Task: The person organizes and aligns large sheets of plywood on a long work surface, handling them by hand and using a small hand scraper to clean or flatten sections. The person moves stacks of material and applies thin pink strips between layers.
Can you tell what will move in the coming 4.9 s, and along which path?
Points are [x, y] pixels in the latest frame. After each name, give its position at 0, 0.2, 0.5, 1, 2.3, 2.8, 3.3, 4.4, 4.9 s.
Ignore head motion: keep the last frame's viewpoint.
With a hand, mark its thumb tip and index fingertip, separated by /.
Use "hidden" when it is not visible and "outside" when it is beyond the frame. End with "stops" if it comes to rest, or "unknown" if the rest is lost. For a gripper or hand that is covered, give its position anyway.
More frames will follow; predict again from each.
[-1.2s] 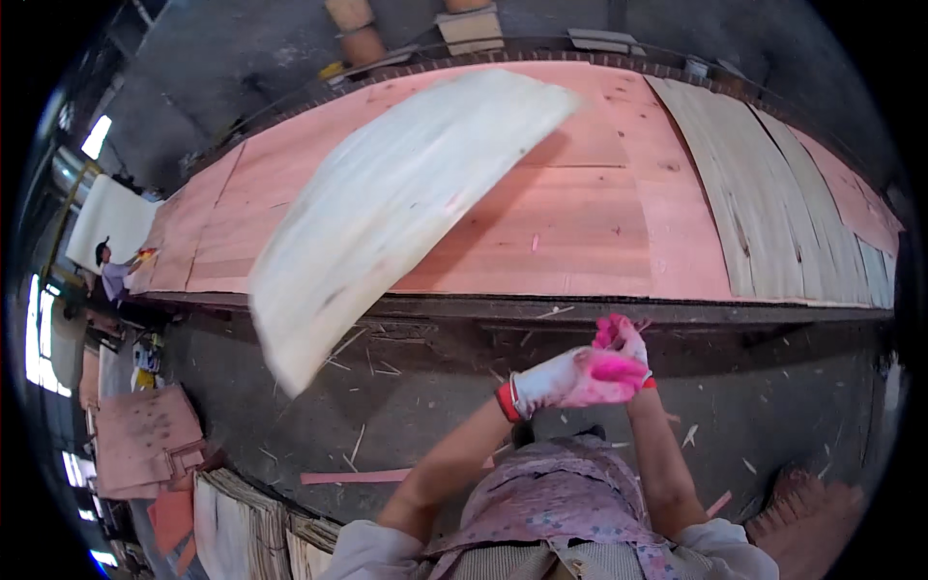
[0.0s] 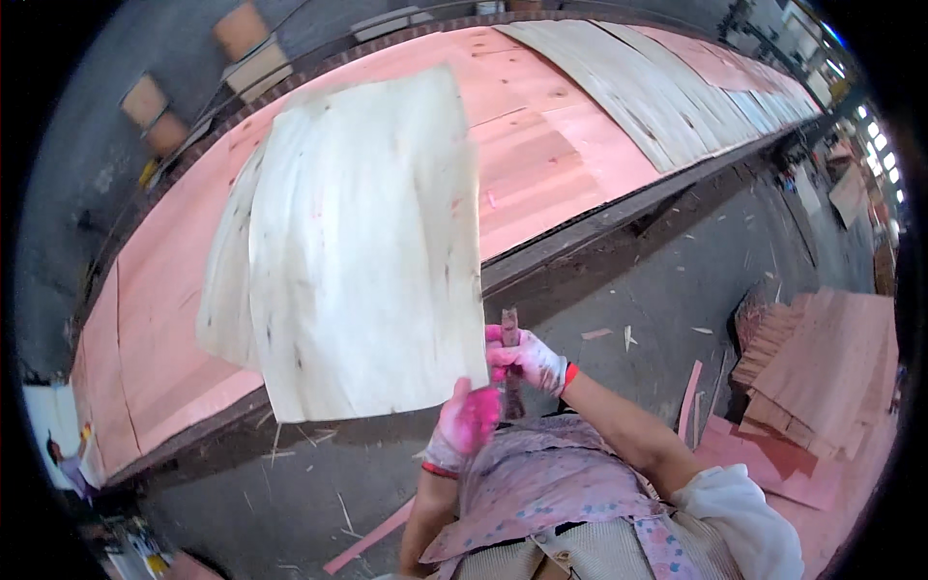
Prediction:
large pale veneer sheet: [365, 246] [425, 239] [460, 221] [487, 194] [577, 81] [577, 94] [551, 88] [569, 105] [565, 108]
small hand scraper: [510, 360] [533, 348] [561, 314] [620, 246] [642, 180] [652, 185] [636, 188] [642, 190] [677, 198]
left hand: [464, 384]/[488, 388] [428, 383]/[449, 377] [459, 379]/[458, 364] [426, 356]/[447, 358] [617, 149]/[602, 154] [611, 163]/[604, 168] [608, 161]/[603, 168] [615, 146]/[611, 130] [585, 109]/[572, 109]
right hand: [494, 346]/[480, 334] [519, 324]/[499, 323] [547, 279]/[533, 282] [602, 220]/[593, 224] [633, 177]/[633, 176] [635, 179]/[634, 173] [627, 183]/[621, 172] [621, 181]/[624, 179] [676, 184]/[674, 187]

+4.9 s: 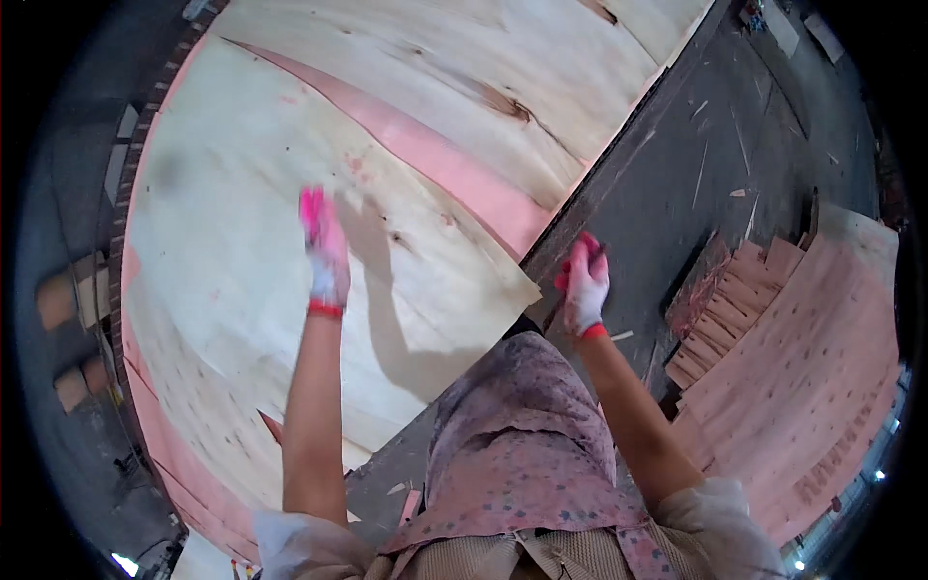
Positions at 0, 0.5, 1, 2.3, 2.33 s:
large pale veneer sheet: [290, 246] [291, 269] [288, 252] [294, 290] [294, 290]
small hand scraper: [571, 283] [528, 338] [514, 304] [500, 323] [480, 339]
left hand: [323, 212]/[313, 196] [375, 433]/[399, 430] [372, 416]/[383, 414] [403, 475]/[396, 469] [393, 477]/[388, 473]
right hand: [570, 245]/[569, 241] [507, 314]/[504, 317] [504, 255]/[509, 262] [506, 284]/[497, 285] [474, 308]/[469, 301]

